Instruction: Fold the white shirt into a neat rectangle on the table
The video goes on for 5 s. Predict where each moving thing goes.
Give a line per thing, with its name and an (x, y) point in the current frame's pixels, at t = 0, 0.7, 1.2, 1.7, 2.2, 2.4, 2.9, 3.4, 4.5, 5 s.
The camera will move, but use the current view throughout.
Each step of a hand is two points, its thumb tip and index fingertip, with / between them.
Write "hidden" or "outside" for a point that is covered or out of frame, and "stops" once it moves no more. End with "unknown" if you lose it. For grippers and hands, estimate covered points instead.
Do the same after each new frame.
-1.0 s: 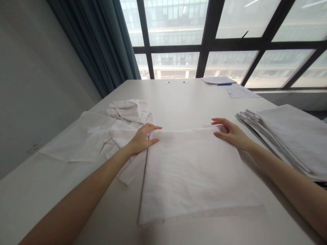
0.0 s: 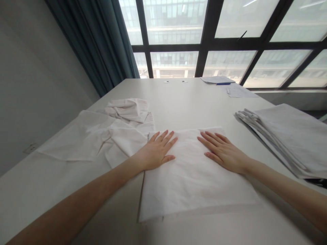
left hand: (175, 157)/(177, 140) (187, 213)/(200, 188) (186, 204)/(191, 194) (187, 209)/(191, 199) (191, 208)/(188, 212) (190, 209)/(188, 212) (189, 220)/(186, 218) (184, 211)/(204, 195) (185, 160)/(193, 148) (186, 153)/(189, 139)
right hand: (204, 153)/(197, 138) (208, 187)/(204, 176) (228, 192)/(220, 194) (227, 209)/(235, 217) (220, 188)/(220, 193) (219, 179)/(210, 177) (218, 198)/(203, 167) (217, 194)/(203, 165) (205, 146)/(202, 133) (217, 135)/(211, 129)

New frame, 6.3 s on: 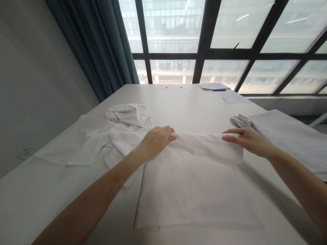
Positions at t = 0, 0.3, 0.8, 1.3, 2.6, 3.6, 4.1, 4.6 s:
folded white shirt: (194, 178) (195, 182) (195, 183) (196, 178) (199, 192) (194, 187) (192, 186) (189, 175)
left hand: (176, 136)/(172, 138) (171, 135)/(163, 144) (168, 139)/(165, 142) (172, 138)/(168, 139) (187, 152)/(177, 146) (174, 140)/(174, 137) (173, 144)/(174, 139) (173, 141)/(174, 134)
right hand: (222, 138)/(220, 139) (221, 137)/(219, 139) (220, 136)/(219, 138) (221, 136)/(219, 136) (211, 146)/(221, 150) (214, 140)/(212, 135) (206, 154)/(196, 142) (201, 151)/(194, 138)

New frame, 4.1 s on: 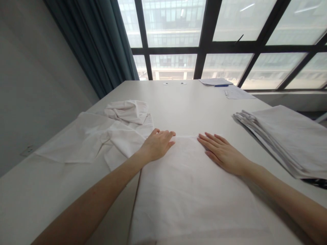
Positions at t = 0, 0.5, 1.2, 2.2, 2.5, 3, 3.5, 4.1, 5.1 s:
folded white shirt: (192, 184) (189, 173) (189, 174) stops
left hand: (174, 142)/(174, 137) (173, 139)/(174, 132) (180, 165)/(180, 144) (174, 212)/(183, 173) (171, 229)/(186, 187) (172, 222)/(187, 187) (170, 229)/(190, 194) (171, 229)/(197, 218) (177, 221)/(197, 210)
right hand: (207, 152)/(197, 139) (202, 149)/(195, 136) (203, 178)/(189, 162) (205, 187)/(194, 168) (207, 188)/(196, 166) (208, 188)/(197, 167) (208, 187)/(197, 168) (212, 199)/(197, 180) (191, 162)/(182, 149)

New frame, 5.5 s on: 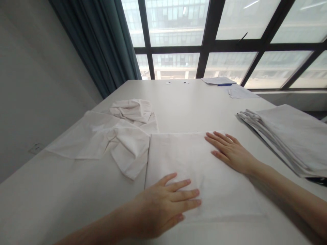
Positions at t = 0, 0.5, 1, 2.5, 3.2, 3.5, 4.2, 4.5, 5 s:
folded white shirt: (195, 174) (199, 161) (193, 161) (197, 159) (209, 155) stops
left hand: (183, 217)/(203, 206) (182, 183)/(194, 170) (182, 142)/(183, 128) (191, 191)/(194, 157) (164, 138)/(169, 130) (164, 137)/(169, 130) (168, 138)/(170, 132) (171, 139)/(170, 132) (172, 140)/(169, 130)
right hand: (212, 152)/(205, 138) (217, 146)/(211, 133) (204, 136)/(204, 130) (220, 137)/(216, 133) (216, 146)/(213, 145) (201, 205)/(188, 178) (195, 198)/(193, 201) (198, 190)/(195, 192) (197, 181)/(184, 164)

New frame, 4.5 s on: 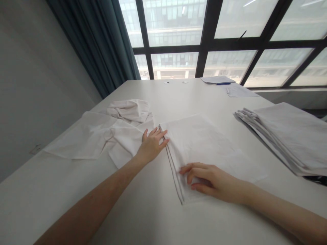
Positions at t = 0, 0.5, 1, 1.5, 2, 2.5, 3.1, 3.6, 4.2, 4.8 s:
folded white shirt: (203, 153) (203, 153) (202, 153) (201, 154) (195, 156) (198, 156) (198, 155) (199, 145) (196, 147) (198, 148)
left hand: (167, 139)/(167, 131) (168, 139)/(165, 129) (169, 138)/(165, 140) (166, 139)/(165, 143) (165, 137)/(163, 141) (165, 137)/(162, 142) (170, 146)/(164, 147) (170, 143)/(165, 146) (166, 146)/(161, 148) (176, 152)/(178, 138)
right hand: (191, 188)/(188, 191) (191, 180)/(179, 163) (188, 185)/(176, 166) (221, 131)/(218, 129) (215, 130)/(215, 136) (217, 132)/(221, 128) (217, 140)/(217, 134) unknown

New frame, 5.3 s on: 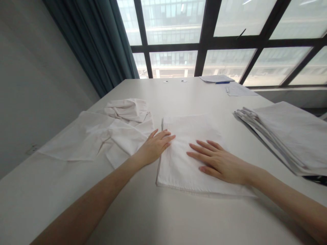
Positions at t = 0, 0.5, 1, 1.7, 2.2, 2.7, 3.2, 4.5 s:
left hand: (169, 143)/(176, 138) (167, 145)/(174, 136) (170, 144)/(174, 137) (173, 153)/(173, 137) (194, 180)/(196, 156) (194, 186)/(200, 162) unknown
right hand: (201, 169)/(187, 154) (196, 198)/(176, 182) (206, 196)/(184, 184) (205, 165)/(191, 160) (206, 150)/(197, 140) (198, 132)/(194, 123) (194, 123)/(193, 116) (219, 182)/(207, 161)

